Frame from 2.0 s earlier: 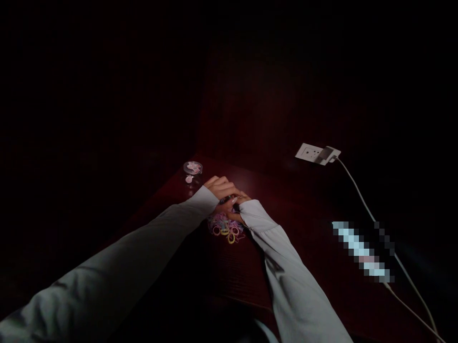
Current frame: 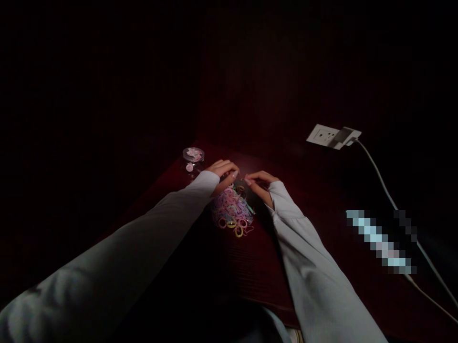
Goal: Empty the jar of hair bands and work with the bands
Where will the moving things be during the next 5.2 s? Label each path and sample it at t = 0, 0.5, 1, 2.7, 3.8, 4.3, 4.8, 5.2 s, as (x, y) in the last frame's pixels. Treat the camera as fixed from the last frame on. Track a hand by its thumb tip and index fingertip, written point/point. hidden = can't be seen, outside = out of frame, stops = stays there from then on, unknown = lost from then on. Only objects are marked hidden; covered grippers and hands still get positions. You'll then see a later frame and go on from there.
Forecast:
left hand: (234, 171)/(237, 175) (234, 176)/(238, 179) (235, 174)/(235, 181) (232, 179)/(236, 177) (232, 196)/(234, 193) (233, 192)/(234, 191) (232, 187)/(233, 188) (224, 184)/(227, 184)
right hand: (243, 181)/(241, 179) (239, 187)/(237, 192) (236, 177)/(231, 179) (249, 180)/(240, 183) (250, 182)/(243, 184) (252, 186)/(245, 187) (248, 186)/(241, 188) (235, 204)/(235, 192)

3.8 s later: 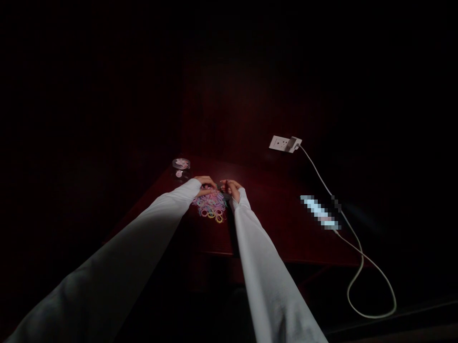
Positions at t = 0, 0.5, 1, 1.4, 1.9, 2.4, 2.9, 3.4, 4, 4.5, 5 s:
left hand: (214, 191)/(216, 190) (214, 187)/(215, 188) (213, 185)/(215, 186) (208, 183)/(210, 183) (205, 193)/(210, 185) (206, 194)/(209, 192) (210, 191)/(216, 187) (213, 185)/(211, 188) stops
right hand: (226, 179)/(222, 182) (227, 181)/(223, 184) (225, 182)/(220, 185) (217, 197)/(217, 189) (223, 199)/(222, 197) (223, 203)/(222, 199) (220, 197)/(217, 193) (214, 196)/(215, 196) (219, 180)/(218, 186) (215, 184)/(214, 187) (218, 185)/(216, 187)

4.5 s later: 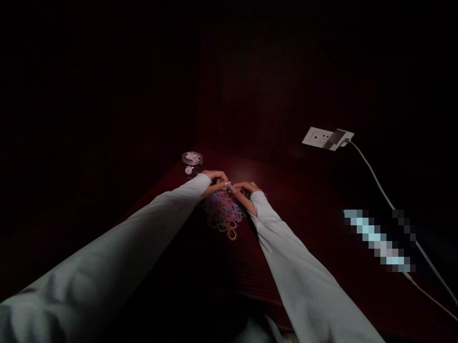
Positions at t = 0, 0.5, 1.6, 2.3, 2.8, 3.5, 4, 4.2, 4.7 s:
left hand: (228, 183)/(225, 186) (229, 185)/(227, 188) (224, 172)/(218, 182) (227, 181)/(221, 189) (235, 190)/(227, 194) stops
right hand: (230, 188)/(229, 191) (233, 189)/(231, 191) (233, 197)/(233, 194) (227, 205)/(227, 202) (229, 194)/(229, 195) (249, 178)/(248, 182) (237, 190)/(236, 192) (245, 183)/(243, 187) (236, 191)/(234, 191)

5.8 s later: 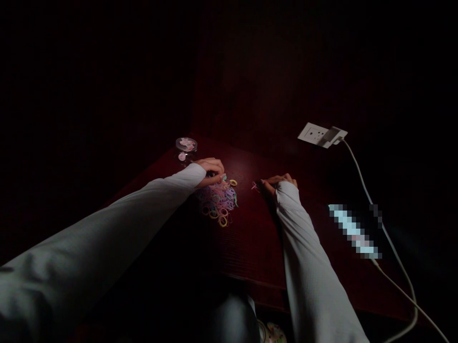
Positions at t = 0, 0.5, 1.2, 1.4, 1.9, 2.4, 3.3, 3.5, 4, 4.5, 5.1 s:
right hand: (261, 178)/(261, 183) (251, 187)/(258, 182) (267, 177)/(263, 175) (271, 172)/(269, 166) (246, 182)/(246, 183) (244, 181)/(246, 186) (242, 183)/(243, 187) (240, 186)/(242, 189) (236, 184)/(239, 188) (227, 185)/(227, 188) (222, 188)/(221, 191)

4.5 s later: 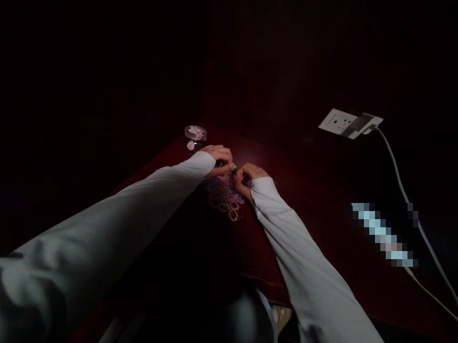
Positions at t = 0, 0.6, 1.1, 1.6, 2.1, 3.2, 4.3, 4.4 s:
left hand: (232, 165)/(229, 169) (233, 163)/(229, 169) (226, 168)/(227, 169) (222, 168)/(225, 168) (230, 163)/(233, 169) (236, 157)/(223, 168) stops
right hand: (238, 177)/(238, 181) (233, 180)/(231, 183) (237, 174)/(233, 175) (228, 183)/(227, 181) (234, 173)/(231, 175) (240, 162)/(234, 168) (232, 178)/(231, 172) (230, 181)/(229, 172)

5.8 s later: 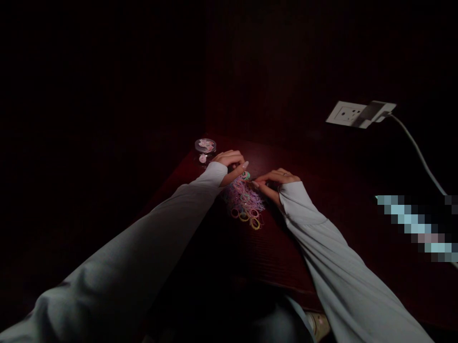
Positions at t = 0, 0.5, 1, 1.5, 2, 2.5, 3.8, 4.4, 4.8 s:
left hand: (247, 162)/(240, 172) (246, 160)/(240, 172) (247, 160)/(241, 173) (251, 171)/(246, 177) (254, 168)/(247, 175) stops
right hand: (252, 182)/(251, 184) (245, 187)/(246, 180) (248, 186)/(246, 187) (250, 178)/(251, 179) (247, 184)/(247, 183) (249, 178)/(247, 181) (266, 160)/(254, 171) (257, 176)/(254, 170) (256, 171)/(252, 174)

